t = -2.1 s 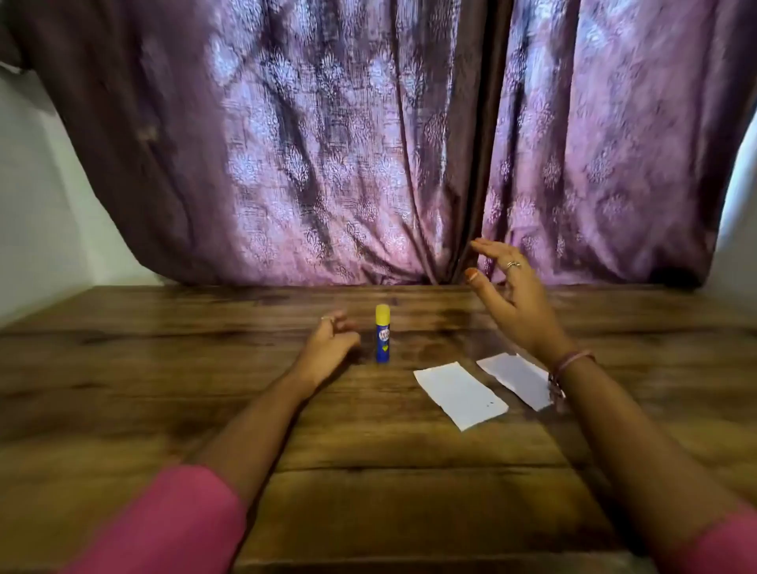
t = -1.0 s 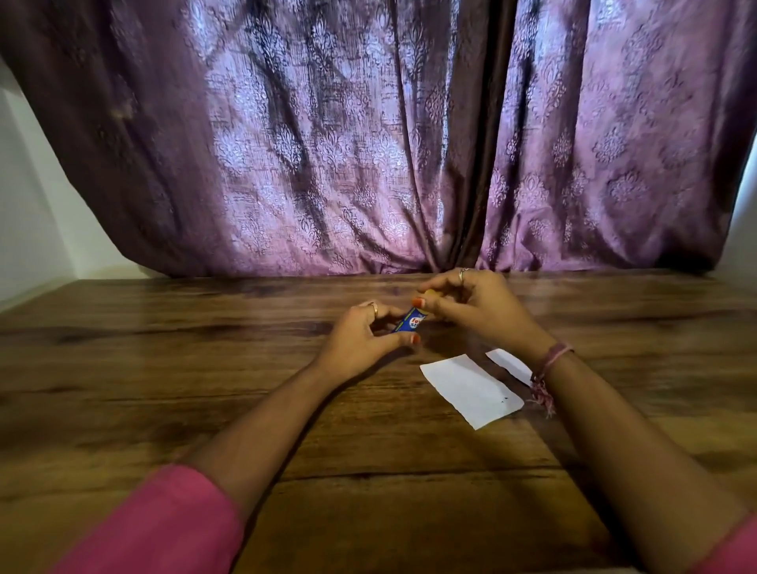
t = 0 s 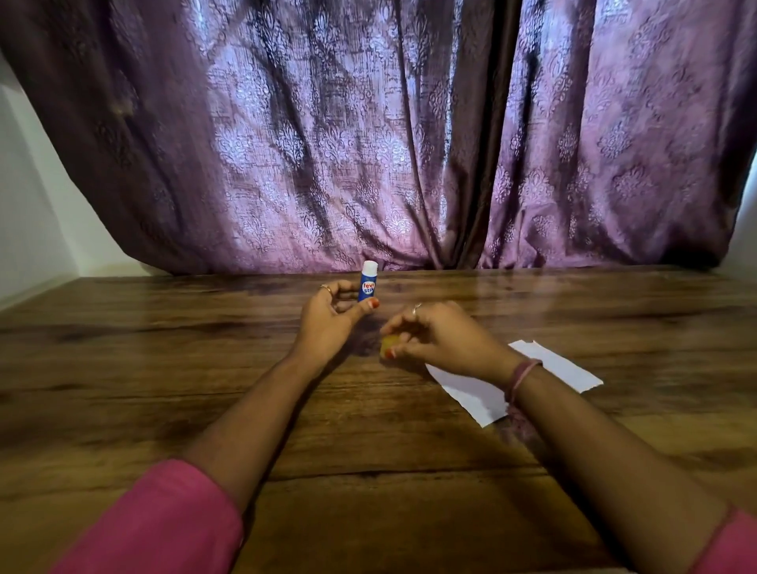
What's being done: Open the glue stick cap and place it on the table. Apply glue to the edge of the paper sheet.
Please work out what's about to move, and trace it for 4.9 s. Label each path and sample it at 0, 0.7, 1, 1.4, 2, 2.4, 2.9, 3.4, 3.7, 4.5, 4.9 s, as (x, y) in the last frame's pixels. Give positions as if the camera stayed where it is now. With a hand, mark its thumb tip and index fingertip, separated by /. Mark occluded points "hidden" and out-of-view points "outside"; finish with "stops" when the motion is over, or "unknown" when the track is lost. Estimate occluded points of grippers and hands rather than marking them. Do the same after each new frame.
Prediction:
blue glue stick: (368, 288) (393, 269) (394, 271) (401, 267) (395, 267) (393, 269) (395, 272) (398, 276) stops
yellow glue stick cap: (389, 347) (380, 371) stops
left hand: (375, 306)/(365, 289) (401, 281)/(393, 270) (403, 287)/(395, 272) (405, 280)/(405, 270) (404, 281)/(393, 272) (400, 285)/(393, 274) (402, 288)/(394, 277) (405, 291)/(397, 280) (403, 292)/(396, 281) stops
right hand: (391, 349)/(383, 334) (391, 308)/(399, 300) (393, 304)/(392, 300) (407, 293)/(386, 306) (395, 302)/(387, 304) (391, 305)/(386, 301) (395, 305)/(392, 308) (386, 316)/(393, 306) (393, 309)/(389, 305) (392, 311)/(390, 308) (389, 321)/(390, 303)

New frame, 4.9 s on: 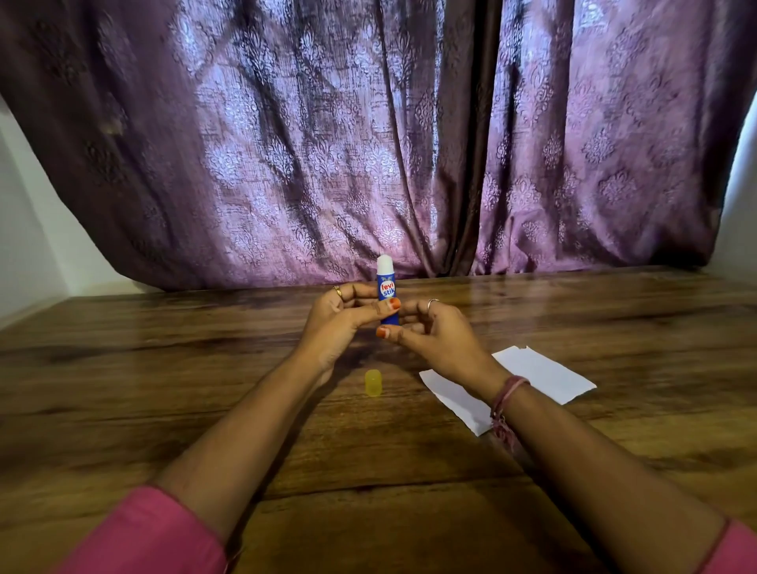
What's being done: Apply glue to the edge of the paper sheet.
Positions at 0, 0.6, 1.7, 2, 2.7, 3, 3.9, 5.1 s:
blue glue stick: (388, 291) (392, 292) (395, 293) (396, 295) (400, 290) (423, 285) (518, 322) (519, 348)
white paper sheet with small dark dots: (461, 404) (461, 404) (461, 404) (461, 404) (461, 404) (461, 404) (482, 405) (481, 437)
left hand: (396, 308)/(388, 296) (399, 311)/(391, 298) (402, 312)/(396, 301) (403, 315)/(396, 303) (411, 304)/(408, 299) (398, 304)/(397, 293) (460, 410)/(460, 386) (475, 429)/(452, 386)
right hand: (381, 332)/(382, 314) (391, 323)/(381, 319) (390, 329)/(385, 327) (391, 331)/(382, 330) (401, 325)/(402, 289) (418, 313)/(420, 281) (530, 324)/(515, 321) (504, 351)/(503, 358)

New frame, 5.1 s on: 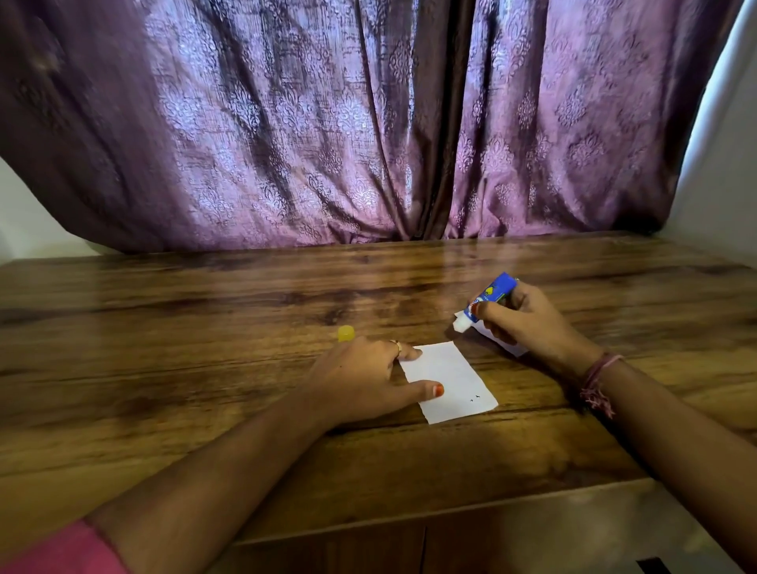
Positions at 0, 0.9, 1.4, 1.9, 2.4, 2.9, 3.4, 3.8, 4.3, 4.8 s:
blue glue stick: (486, 302) (470, 313) (471, 315) (471, 316) (473, 316) (475, 321) (475, 326) (477, 331) (478, 331) (482, 342)
right hand: (472, 306)/(471, 312) (456, 323)/(454, 324) (456, 326)/(458, 328) (456, 327)/(458, 328) (458, 327)/(460, 329) (460, 334)/(462, 334) (458, 339)/(461, 338) (461, 343)/(457, 343) (462, 344)/(457, 340) (469, 356)/(464, 355)

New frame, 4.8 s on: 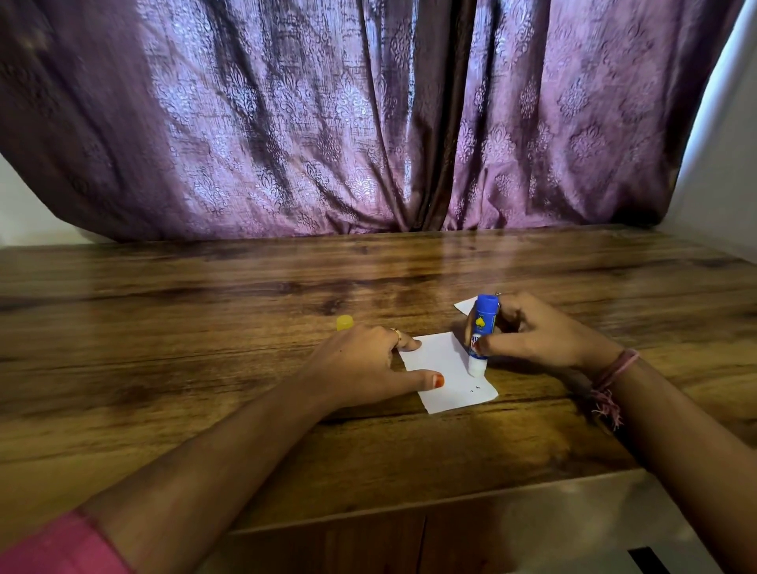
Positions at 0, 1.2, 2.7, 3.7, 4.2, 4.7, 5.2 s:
blue glue stick: (483, 333) (487, 345) (521, 349) (509, 356) (507, 356) (496, 361) (490, 364)
right hand: (470, 347)/(465, 345) (482, 357)/(475, 357) (497, 351)/(501, 369) (483, 358)/(497, 375) (481, 359)/(495, 375) (468, 365)/(487, 383) (462, 369)/(483, 387)

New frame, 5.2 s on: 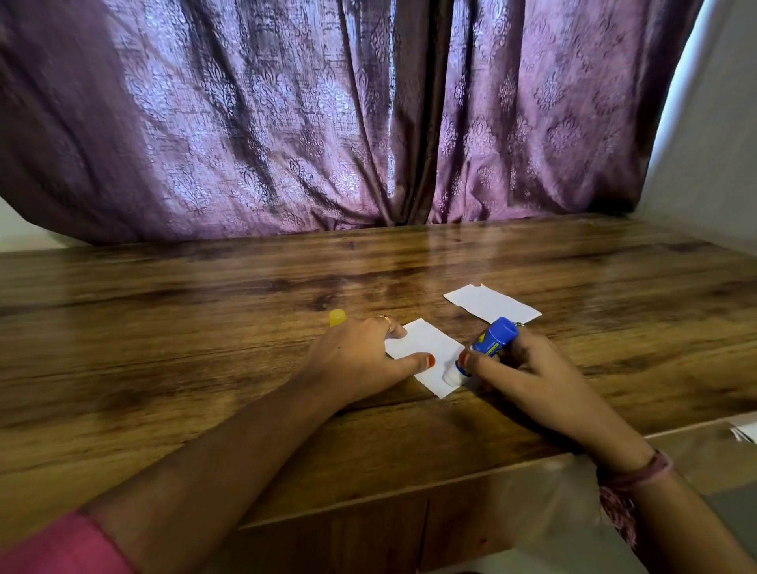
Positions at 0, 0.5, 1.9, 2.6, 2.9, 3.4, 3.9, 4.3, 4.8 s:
blue glue stick: (483, 349) (476, 353) (552, 315) (537, 320) (533, 320) (522, 330) (514, 339) (511, 343) (507, 346)
white paper sheet with small dark dots: (433, 357) (433, 357) (439, 367) (432, 374) stops
left hand: (432, 348)/(406, 321) (431, 349)/(405, 321) (406, 349)/(441, 360) (411, 356)/(449, 365) (426, 363)/(443, 371) (432, 360)/(462, 352) (433, 375)/(452, 365) stops
right hand: (455, 355)/(476, 372) (454, 362)/(469, 372) (534, 305)/(538, 328) (520, 318)/(510, 320) (515, 319)/(508, 329) (504, 326)/(488, 338) (495, 335)/(499, 350) (493, 342)/(509, 364) (486, 347)/(508, 363)

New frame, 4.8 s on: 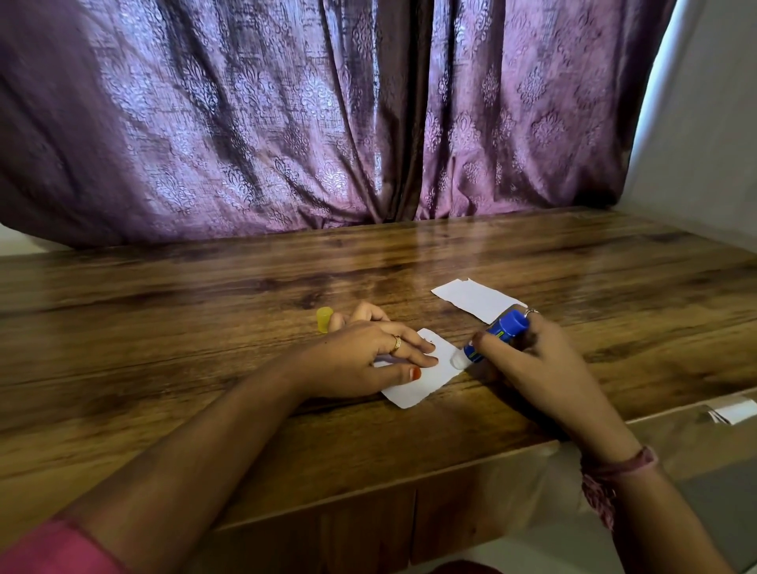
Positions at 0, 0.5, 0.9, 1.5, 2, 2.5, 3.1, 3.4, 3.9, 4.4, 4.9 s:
blue glue stick: (492, 337) (491, 336) (478, 348) (472, 351) (499, 332) (483, 347) (476, 361) (474, 366) (473, 367) (470, 372) (490, 352)
right hand: (471, 339)/(494, 354) (471, 337)/(492, 351) (458, 345)/(481, 357) (451, 351)/(470, 358) (485, 331)/(485, 332) (466, 354)/(470, 354) (459, 370)/(467, 370) (456, 377)/(465, 375) (460, 381)/(467, 374) (461, 386)/(464, 377) (478, 351)/(480, 358)

